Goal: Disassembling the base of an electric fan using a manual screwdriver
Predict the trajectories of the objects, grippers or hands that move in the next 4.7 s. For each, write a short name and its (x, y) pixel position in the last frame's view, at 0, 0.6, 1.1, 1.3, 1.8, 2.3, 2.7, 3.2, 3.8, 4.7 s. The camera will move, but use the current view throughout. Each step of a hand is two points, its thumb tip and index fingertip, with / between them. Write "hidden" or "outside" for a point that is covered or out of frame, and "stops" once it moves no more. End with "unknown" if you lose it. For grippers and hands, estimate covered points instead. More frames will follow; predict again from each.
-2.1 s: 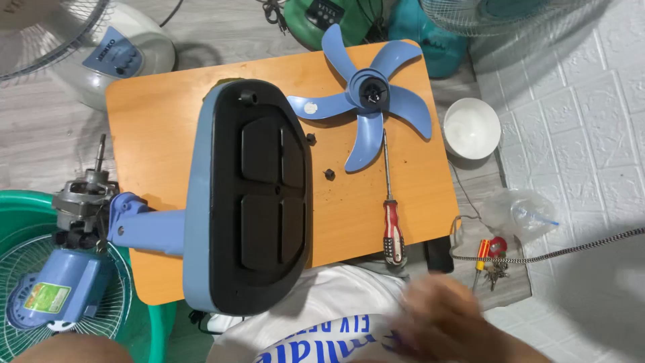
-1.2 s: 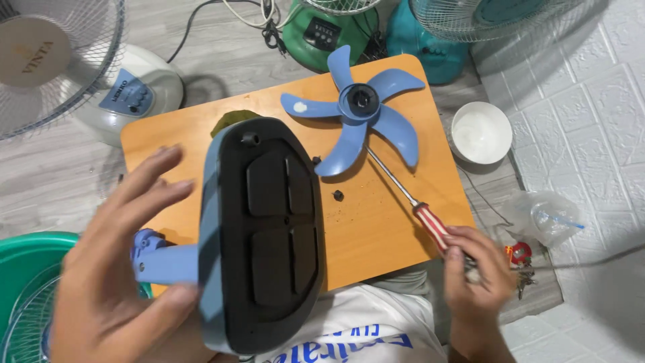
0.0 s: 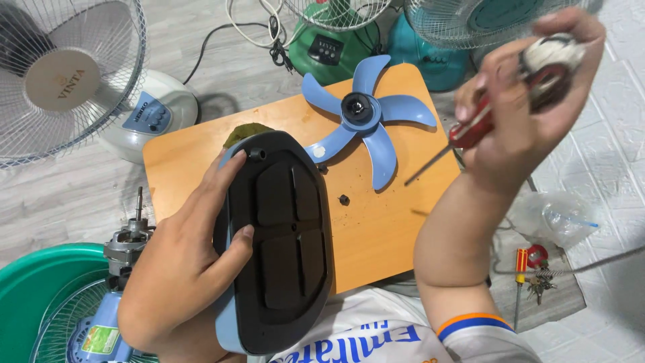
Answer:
flag-pattern screwdriver: (482, 119) (450, 88) (424, 103) (407, 104) (426, 104) (417, 106) (408, 110) (407, 116) (424, 119) (432, 138)
blue fan body with black-bottomed base: (272, 239) (267, 240) (271, 238) (272, 235) (272, 235) (272, 236) (273, 237) (272, 237) (278, 251) (278, 246)
left hand: (246, 240)/(238, 157) (239, 243)/(233, 153) (241, 242)/(248, 155) (240, 241)/(247, 151) (242, 238)/(248, 154) (245, 241)/(249, 155) (247, 240)/(249, 155) (245, 242)/(250, 158) (266, 191)/(271, 169) (266, 185)/(271, 160)
right hand: (506, 60)/(550, 29) (536, 55)/(565, 37) (499, 64)/(525, 48) (484, 63)/(504, 51) (513, 59)/(531, 50) (502, 65)/(518, 54) (498, 73)/(515, 67) (502, 81)/(524, 79) (518, 81)/(537, 77) (528, 115)/(560, 113)

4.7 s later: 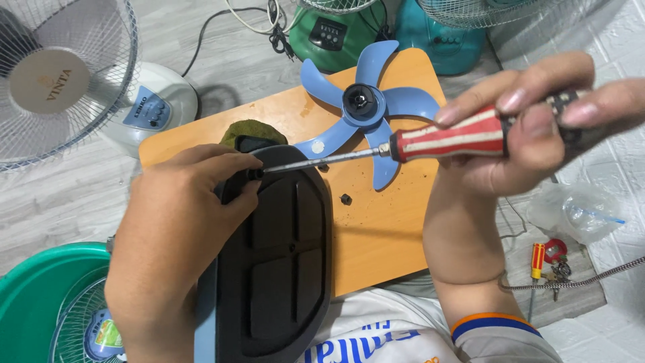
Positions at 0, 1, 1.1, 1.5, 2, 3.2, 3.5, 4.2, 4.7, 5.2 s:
flag-pattern screwdriver: (423, 143) (422, 165) (425, 175) (421, 128) (436, 158) (425, 187) (411, 163) (388, 132) (382, 126) (381, 103)
left hand: (249, 193)/(254, 165) (250, 194)/(257, 169) (252, 194)/(258, 170) (252, 197)/(255, 165) (253, 195)/(257, 166) (250, 193)/(256, 166) (234, 229)/(239, 159) (221, 236)/(205, 152) stops
right hand: (540, 110)/(580, 108) (484, 187)/(545, 146) (495, 199)/(556, 171) (510, 96)/(567, 95) (538, 149)/(592, 147) (486, 243)/(544, 196) (475, 195)/(555, 171) (445, 162)/(520, 66) (465, 131)/(537, 69) (466, 89)/(521, 25)

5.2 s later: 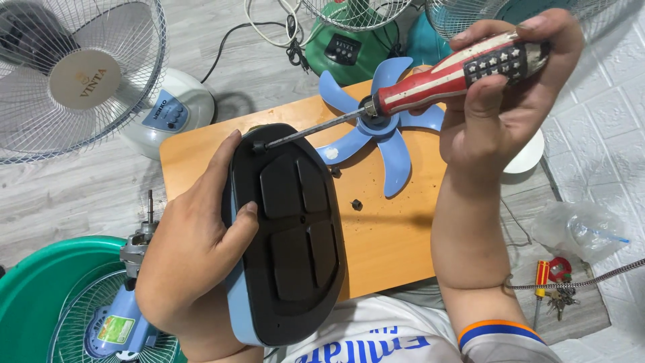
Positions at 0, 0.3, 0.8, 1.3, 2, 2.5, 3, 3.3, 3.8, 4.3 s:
flag-pattern screwdriver: (405, 96) (410, 98) (431, 95) (418, 103) (412, 101) (408, 97) (405, 93) (405, 96) (403, 96) (405, 106)
left hand: (246, 217)/(235, 136) (250, 217)/(250, 139) (248, 224)/(261, 157) (244, 225)/(258, 154) (246, 223)/(245, 134) (244, 226)/(232, 134) stops
right hand: (484, 84)/(536, 29) (496, 78)/(544, 34) (538, 81)/(590, 38) (513, 98)/(569, 55) (490, 127)/(543, 66) (452, 101)/(512, 30) (494, 80)/(524, 9) (493, 97)/(525, 20) (484, 96)/(540, 13) (505, 100)/(526, 32)

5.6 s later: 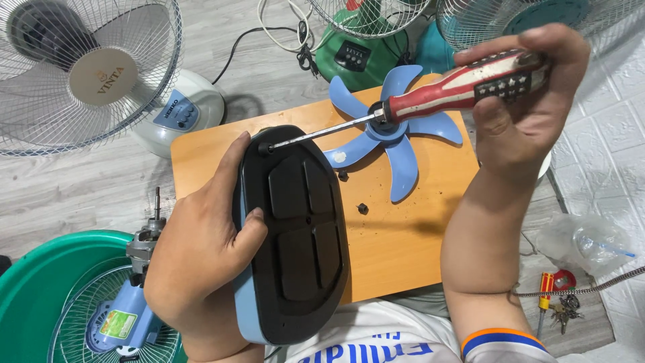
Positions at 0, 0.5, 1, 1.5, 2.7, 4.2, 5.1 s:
right hand: (479, 104)/(530, 41) (479, 115)/(525, 48) (467, 131)/(516, 59) (487, 109)/(509, 57) (484, 99)/(517, 36) (472, 117)/(496, 61) (489, 94)/(500, 59)

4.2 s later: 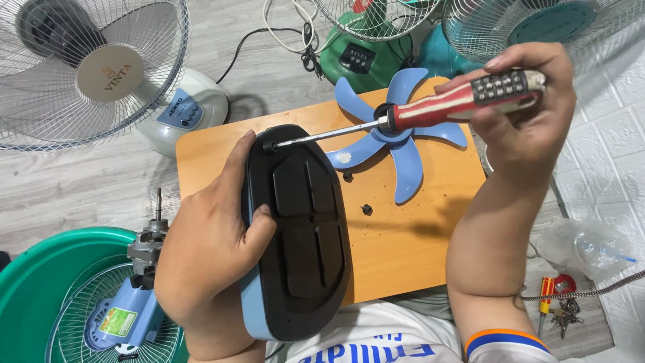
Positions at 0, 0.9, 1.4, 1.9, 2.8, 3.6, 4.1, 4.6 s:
flag-pattern screwdriver: (415, 114) (414, 109) (413, 107) (415, 103) (385, 149) (375, 142) (371, 148) (367, 152)
right hand: (478, 117)/(503, 63) (497, 95)/(507, 61) (483, 107)/(521, 47) (492, 80)/(521, 42) (359, 115)/(371, 88) (349, 111)/(364, 86) (349, 115)/(361, 90) (343, 124)/(352, 96)

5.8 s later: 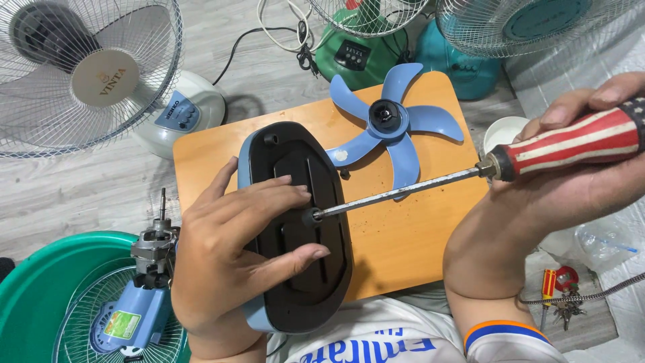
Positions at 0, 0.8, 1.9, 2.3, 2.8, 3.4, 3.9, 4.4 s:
flag-pattern screwdriver: (514, 160) (529, 202) (527, 215) (521, 231) (510, 240) (505, 245) (502, 239) (496, 245)
small black rubber foot with screw: (311, 217) (307, 223) (306, 227) (305, 231) (304, 224) (303, 225) (298, 221) (299, 218)
left hand: (325, 260)/(304, 202) (311, 237)/(312, 207) (310, 242)/(314, 219) (303, 246)/(311, 220) (308, 240)/(308, 214) (305, 242)/(312, 215) (297, 234)/(304, 215) (297, 232)/(306, 211)
right hand: outside/(605, 102) outside/(633, 155) (597, 254)/(621, 184) outside/(638, 204) outside/(636, 234) outside/(635, 251) outside/(635, 250) outside/(629, 255)

